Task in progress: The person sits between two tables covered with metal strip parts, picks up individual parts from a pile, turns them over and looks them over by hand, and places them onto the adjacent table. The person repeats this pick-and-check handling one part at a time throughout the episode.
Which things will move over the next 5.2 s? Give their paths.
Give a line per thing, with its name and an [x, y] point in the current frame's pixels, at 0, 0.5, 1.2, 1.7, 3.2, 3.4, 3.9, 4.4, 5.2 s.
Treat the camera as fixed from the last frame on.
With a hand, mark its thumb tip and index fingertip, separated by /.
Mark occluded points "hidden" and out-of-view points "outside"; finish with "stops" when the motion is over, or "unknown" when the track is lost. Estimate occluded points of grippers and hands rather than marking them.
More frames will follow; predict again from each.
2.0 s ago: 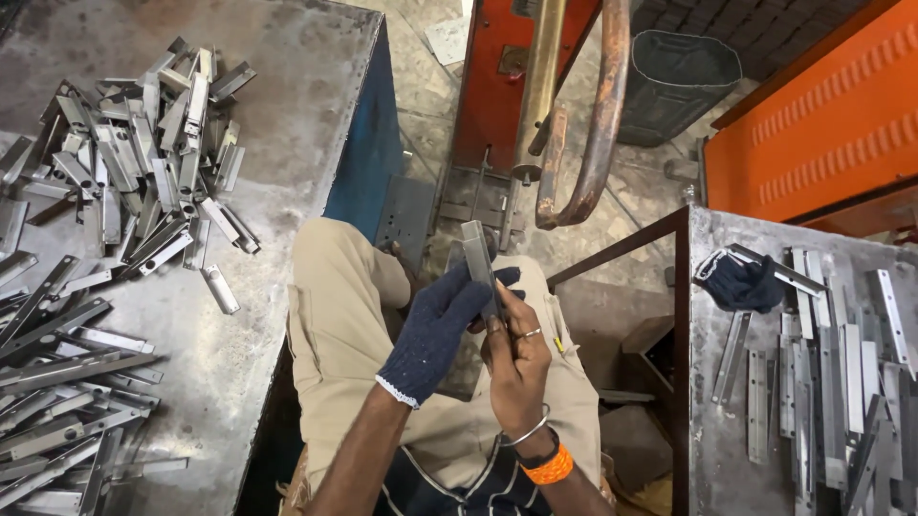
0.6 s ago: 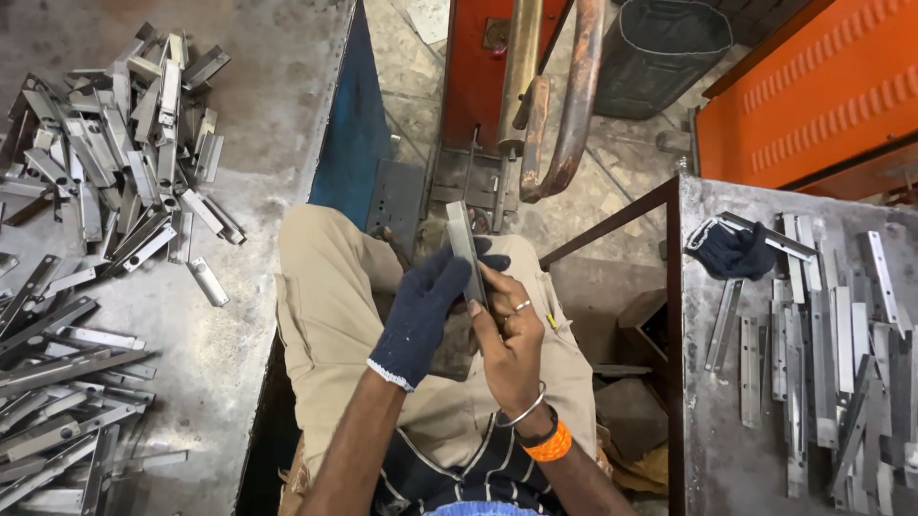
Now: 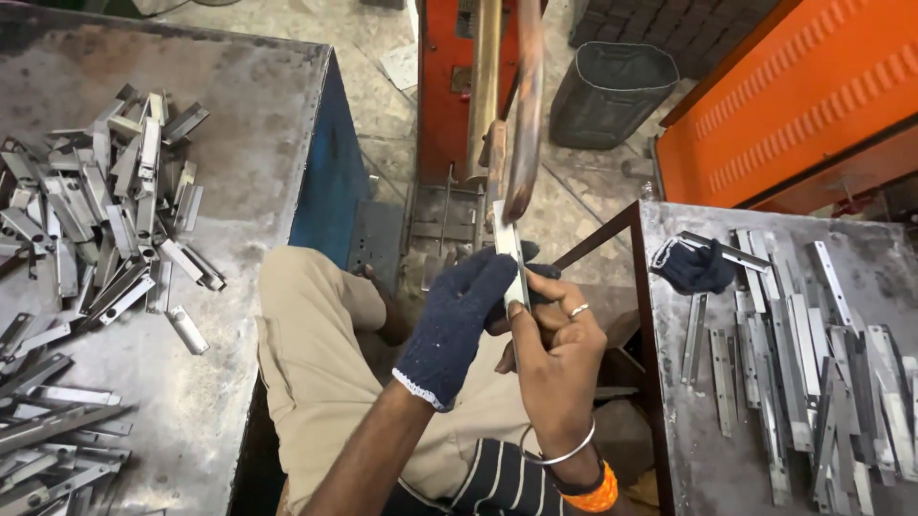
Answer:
long metal channel strip: [511, 261] [520, 261] [497, 185] [500, 237] outside outside hidden hidden hidden
short metal channel piece: [188, 331] [188, 331] [188, 331] [188, 331] hidden [215, 303] [462, 287] [554, 319] [424, 295]
long metal channel strip: [694, 338] [694, 338] [694, 338] [694, 338] hidden hidden hidden [717, 312] [445, 280]
left hand: [505, 262]/[531, 260] [511, 251]/[535, 251] [490, 252]/[494, 243] [508, 305]/[490, 258] [189, 335]/[196, 342] [241, 327]/[249, 327] [452, 295]/[460, 278] [501, 290]/[530, 308] [406, 290]/[418, 276]
right hand: [512, 303]/[517, 279] [515, 319]/[533, 268] [494, 247]/[510, 201] [497, 310]/[512, 261] [315, 359]/[312, 348] [343, 296]/[338, 278] [480, 303]/[472, 317] [714, 328]/[732, 332] [473, 315]/[467, 288]

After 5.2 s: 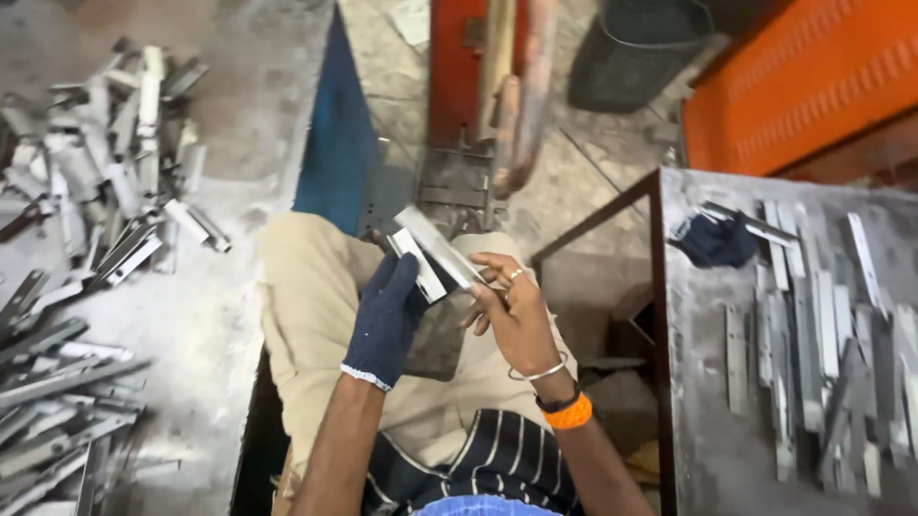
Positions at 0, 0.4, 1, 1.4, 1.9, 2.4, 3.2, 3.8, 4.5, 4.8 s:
short metal channel piece: [417, 265] [382, 276] [386, 250] [397, 248] [406, 245] [411, 246] [411, 247] hidden hidden hidden
long metal channel strip: [440, 249] [407, 264] [423, 260] [433, 258] [440, 256] [443, 256] [443, 258] [429, 260] [514, 248] [530, 234]
left hand: [405, 262]/[419, 247] [409, 267]/[430, 245] [437, 275]/[452, 261] [446, 275]/[459, 250] [453, 274]/[468, 260] [451, 271]/[470, 255] [449, 272]/[470, 260] [425, 264]/[443, 258] [508, 247]/[540, 236] [521, 224]/[552, 223]
right hand: [474, 290]/[469, 261] [441, 315]/[439, 284] [454, 308]/[456, 292] [462, 309]/[465, 294] [467, 309]/[473, 292] [467, 309]/[473, 296] [467, 311]/[471, 295] [450, 321]/[456, 288] [516, 305]/[525, 288] [528, 284]/[539, 273]

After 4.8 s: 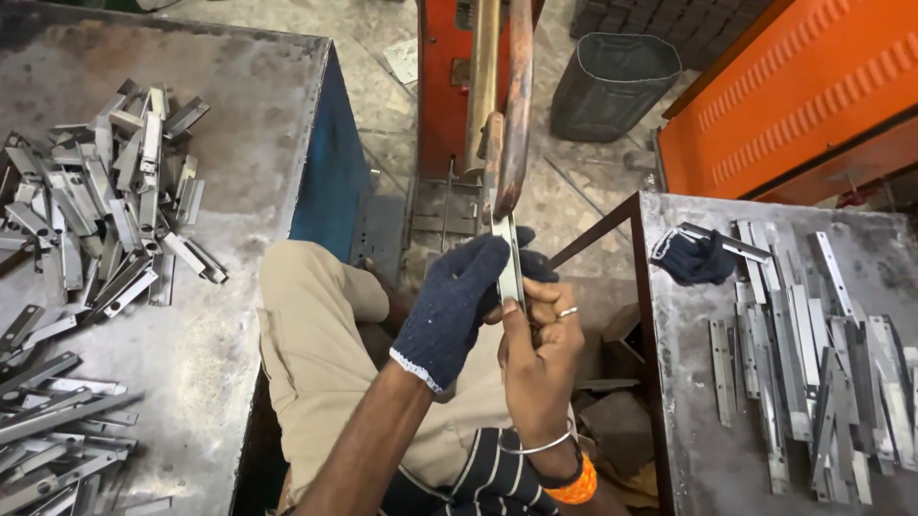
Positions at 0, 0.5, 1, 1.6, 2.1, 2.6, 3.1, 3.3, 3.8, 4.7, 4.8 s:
long metal channel strip: [508, 255] [502, 252] [490, 188] [500, 222] [336, 262] outside outside outside outside hidden hidden
short metal channel piece: hidden hidden hidden hidden hidden hidden hidden hidden [183, 329] [421, 278] [473, 290]
short metal channel piece: hidden hidden hidden hidden hidden hidden hidden [204, 293] [223, 296] stops
left hand: [501, 246]/[530, 244] [497, 242]/[524, 240] [484, 260]/[470, 212] [506, 304]/[489, 252] [338, 273]/[363, 269] [133, 379]/[141, 367] [159, 285]/[89, 282] [223, 318]/[175, 314] [161, 336]/[166, 337] [432, 290]/[417, 257] [481, 304]/[483, 283]
right hand: [510, 303]/[519, 292] [505, 320]/[518, 279] [499, 273]/[507, 220] [508, 305]/[516, 254] [359, 318]/[354, 287] [246, 388]/[239, 372] [243, 324]/[231, 322] [239, 318]/[225, 317] [242, 315]/[224, 312] [425, 273]/[433, 286] [486, 283]/[487, 296]

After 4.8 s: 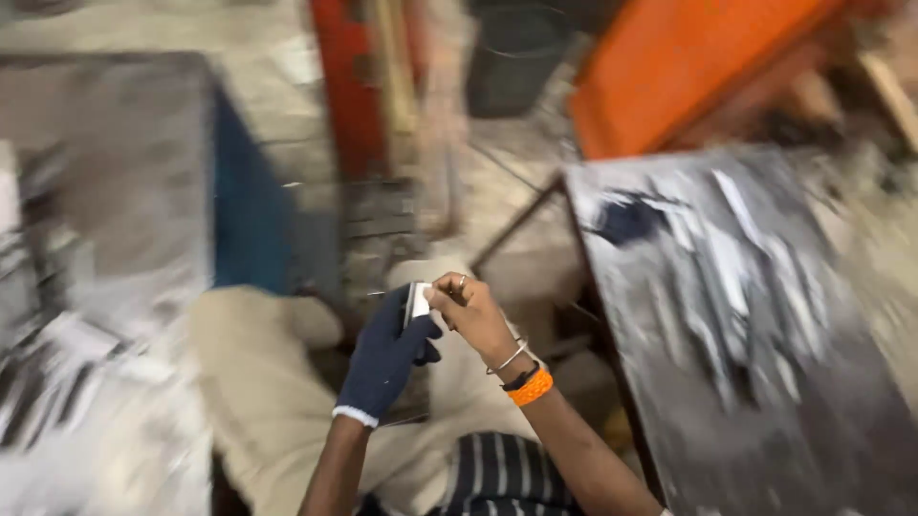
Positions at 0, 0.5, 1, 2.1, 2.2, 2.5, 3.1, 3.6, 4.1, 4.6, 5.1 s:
short metal channel piece: [417, 302] [465, 316] [431, 316] [375, 322] [359, 325] [333, 324] [346, 299] [349, 296] [349, 300] [348, 302] hidden
long metal channel strip: hidden [647, 296] [635, 270] [442, 303] [412, 313] [325, 336] [341, 318] [345, 315] [346, 319] [347, 323] [340, 328]
left hand: [428, 317]/[427, 293] [454, 305]/[465, 296] [417, 308]/[430, 296] [356, 321]/[368, 297] [339, 324]/[356, 301] [318, 325]/[340, 302] [345, 324]/[355, 300] [353, 328]/[345, 300] [353, 332]/[351, 306] [345, 320]/[364, 301] [336, 318]/[357, 311]
right hand: [430, 291]/[434, 304] [649, 308]/[663, 304] [634, 275]/[641, 278] [463, 310]/[452, 300] [436, 323]/[422, 308] [364, 351]/[358, 322] [381, 347]/[374, 318] [385, 345]/[379, 316] [387, 348]/[379, 319] [386, 347]/[379, 322] [382, 356]/[368, 323]

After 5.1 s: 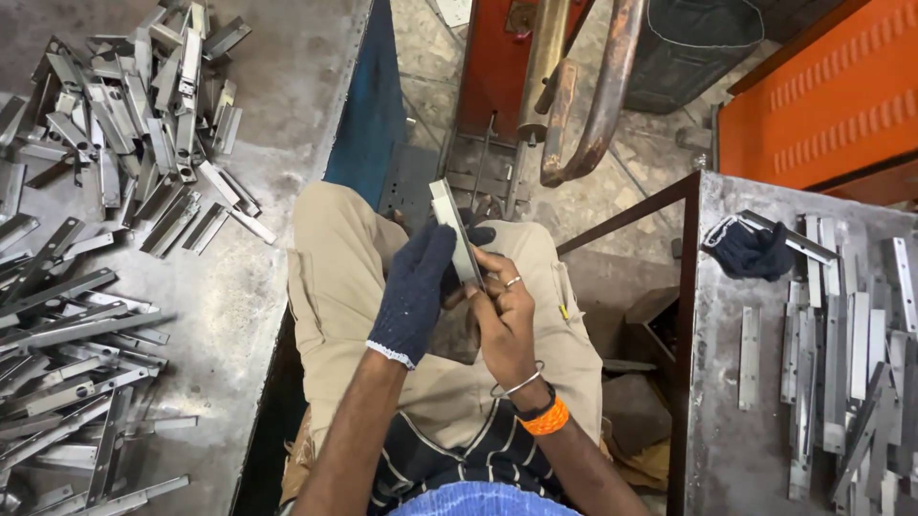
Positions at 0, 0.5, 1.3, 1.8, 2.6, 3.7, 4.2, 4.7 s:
long metal channel strip: [456, 236] [459, 236] [461, 235] [462, 235] [563, 220] [563, 151] [564, 148] [541, 166]
left hand: [444, 235]/[462, 237] [452, 237]/[469, 230] [454, 236]/[471, 240] [457, 240]/[473, 240] [566, 212]/[594, 209] [558, 207]/[554, 174] [573, 219]/[556, 155] [503, 210]/[498, 181]
right hand: [472, 287]/[469, 252] [473, 284]/[473, 252] [478, 284]/[475, 252] [477, 286]/[478, 253] [575, 267]/[576, 244] [572, 224]/[592, 166] [563, 219]/[580, 171] [531, 240]/[549, 200]

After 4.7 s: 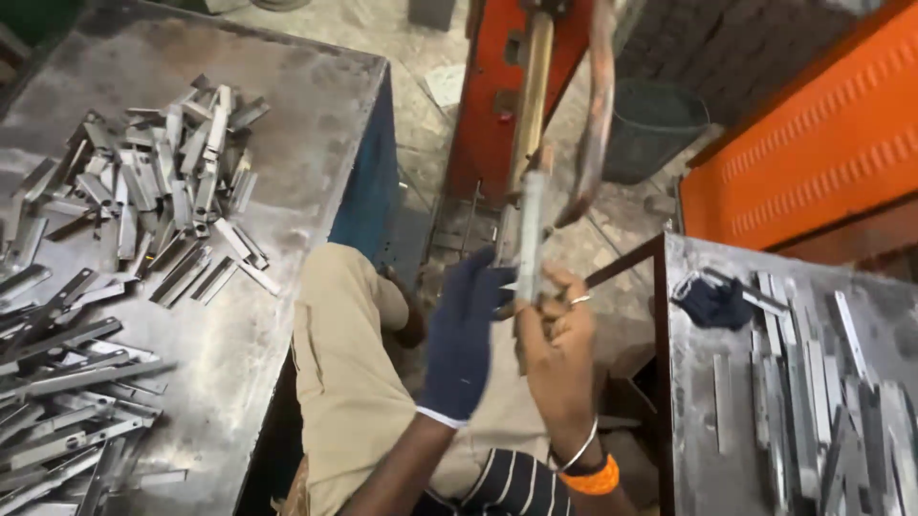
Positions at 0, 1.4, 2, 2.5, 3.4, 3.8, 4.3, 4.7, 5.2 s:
long metal channel strip: [531, 238] outside outside hidden hidden hidden hidden hidden hidden
short metal channel piece: [260, 278] [260, 278] [268, 302] [483, 290] [498, 333] [456, 317] [449, 309] [463, 300] [473, 296]
long metal channel strip: [723, 406] [723, 406] [723, 406] [723, 406] [664, 355] [499, 296] [455, 308] [468, 304] [480, 305]
left hand: [496, 280]/[492, 253] [255, 313]/[256, 330] [281, 313]/[292, 323] [488, 322]/[468, 273] [492, 326]/[502, 320] [448, 309]/[464, 299] [445, 305]/[457, 299] [463, 307]/[477, 306] [478, 312]/[490, 306]
right hand: [521, 307]/[537, 271] [376, 344]/[370, 334] [387, 321]/[378, 319] [479, 301]/[486, 311] [659, 375]/[655, 376] [507, 335]/[504, 308] [471, 350]/[469, 320] [480, 346]/[481, 328] [491, 344]/[495, 338]

